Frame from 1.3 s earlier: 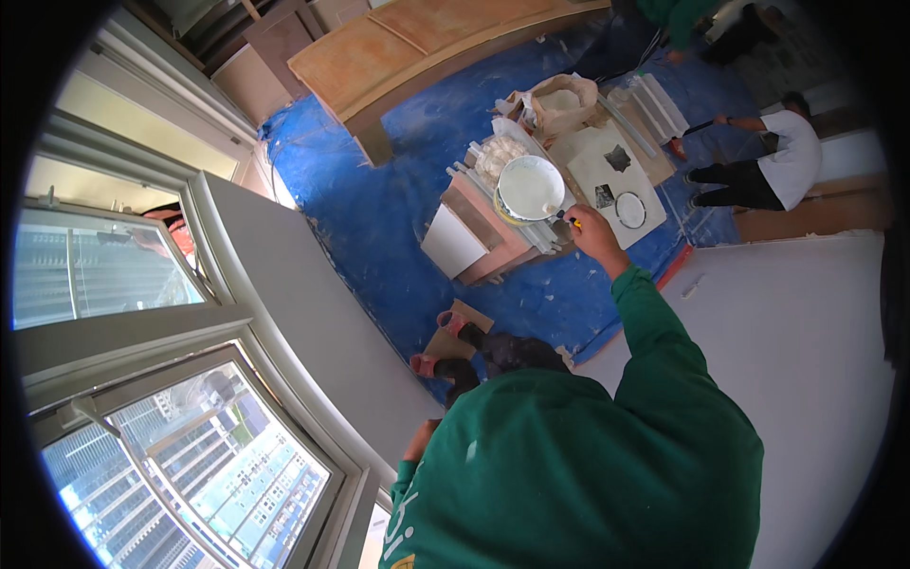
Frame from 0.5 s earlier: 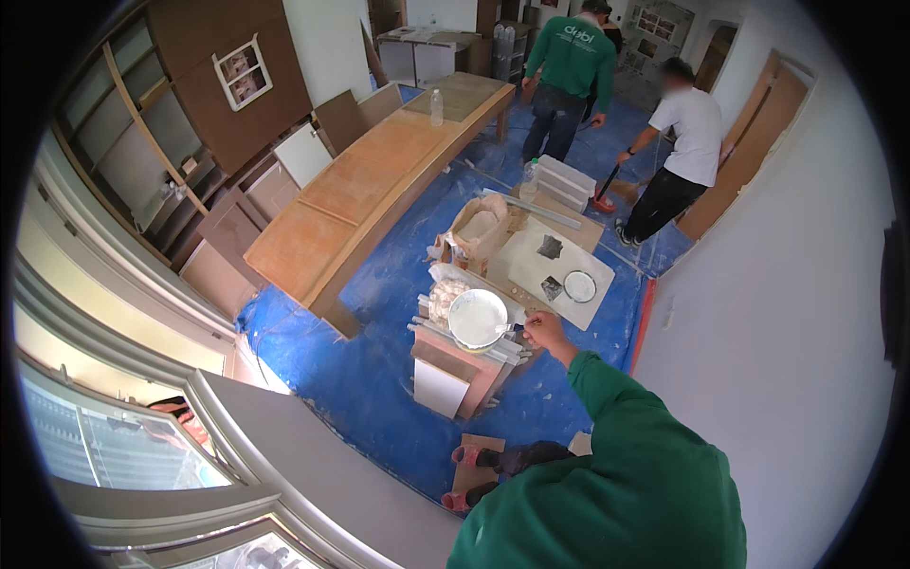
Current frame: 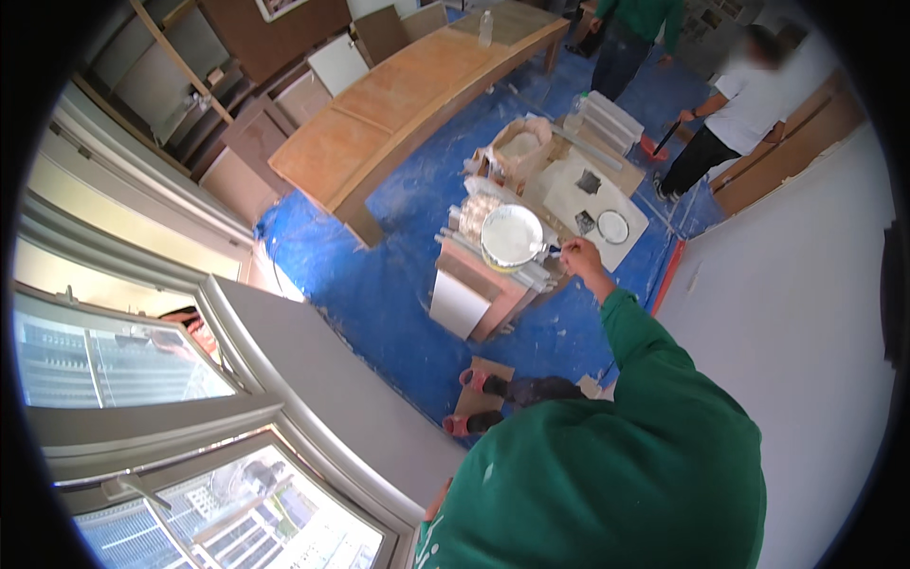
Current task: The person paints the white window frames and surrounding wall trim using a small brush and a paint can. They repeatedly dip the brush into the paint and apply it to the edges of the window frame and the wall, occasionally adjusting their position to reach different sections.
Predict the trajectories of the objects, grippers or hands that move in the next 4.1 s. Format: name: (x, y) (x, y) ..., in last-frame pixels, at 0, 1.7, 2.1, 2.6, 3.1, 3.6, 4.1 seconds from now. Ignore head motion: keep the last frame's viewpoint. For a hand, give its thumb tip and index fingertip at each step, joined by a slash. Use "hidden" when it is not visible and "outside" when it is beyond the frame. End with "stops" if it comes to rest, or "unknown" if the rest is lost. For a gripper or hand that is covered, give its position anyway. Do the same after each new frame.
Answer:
small paintbrush with black and yellow handle: (556, 250) (498, 141) (463, 38) hidden hidden hidden hidden
left hand: (461, 476)/(467, 477) (373, 531)/(373, 518) outside unknown
right hand: (565, 249)/(563, 248) (522, 152)/(512, 150) (478, 52)/(451, 48) unknown

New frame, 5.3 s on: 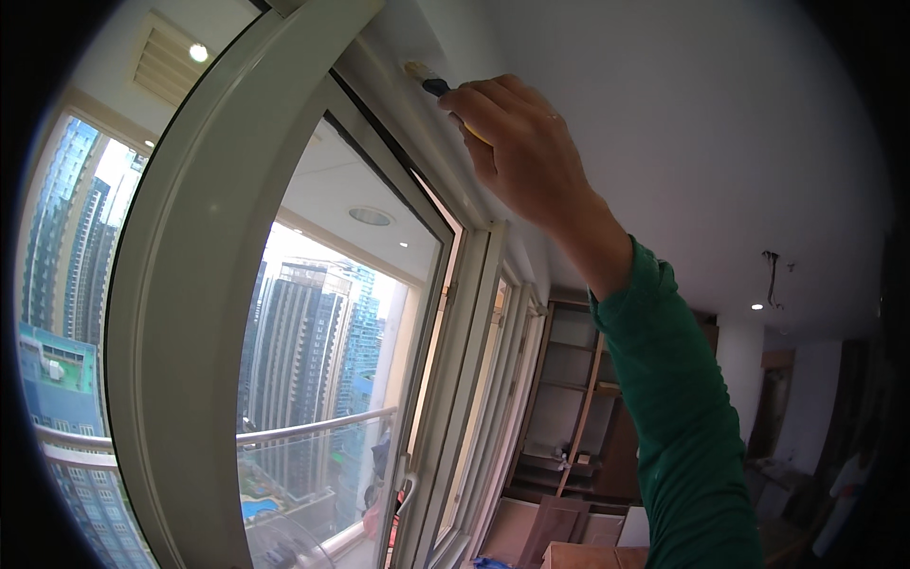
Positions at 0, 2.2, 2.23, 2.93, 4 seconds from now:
small paintbrush with black and yellow handle: (445, 97) (462, 144) (462, 149) outside hidden
left hand: outside outside outside (291, 559)/(280, 528) (217, 495)/(181, 427)
right hand: (457, 115)/(448, 104) (478, 157)/(462, 147) (484, 167)/(468, 156) outside unknown

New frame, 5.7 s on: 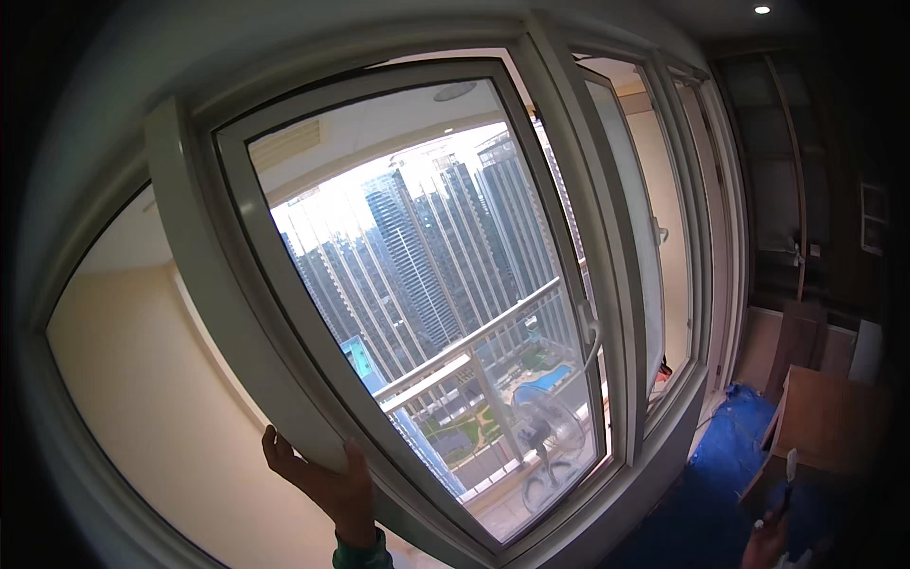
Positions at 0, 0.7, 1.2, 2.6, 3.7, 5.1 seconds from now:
small paintbrush with black and yellow handle: (785, 498) (352, 70) (383, 38) (274, 64) (213, 87) (300, 51)
left hand: (347, 441)/(276, 423) (265, 330)/(189, 300) (268, 330)/(192, 297) stops
right hand: (787, 515)/(787, 498) (358, 92)/(363, 71) (391, 46)/(395, 33) (279, 78)/(281, 63) (223, 85)/(221, 76) (309, 53)/(311, 41)

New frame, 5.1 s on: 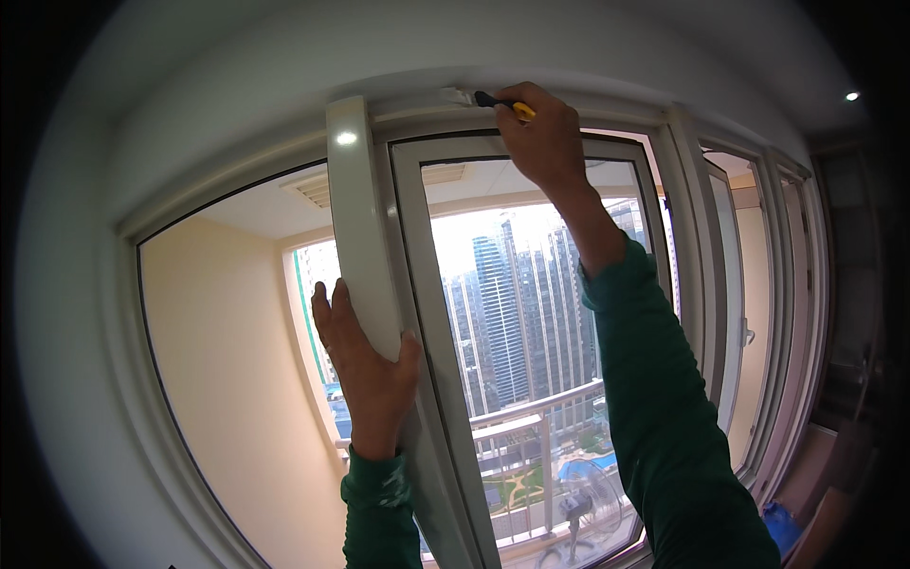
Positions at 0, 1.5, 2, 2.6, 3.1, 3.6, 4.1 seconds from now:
small paintbrush with black and yellow handle: (491, 101) (641, 114) (569, 107) (720, 225) (590, 136) (559, 92) (626, 109)
left hand: (403, 336)/(340, 282) (404, 339)/(328, 293) (403, 339)/(325, 295) (405, 352)/(334, 294) (413, 373)/(348, 315) (413, 381)/(347, 314) (421, 370)/(348, 316)
right hand: (499, 106)/(500, 94) (645, 123)/(646, 114) (581, 113)/(577, 110) (733, 246)/(735, 232) (608, 155)/(603, 136) (577, 102)/(569, 87) (648, 122)/(643, 109)

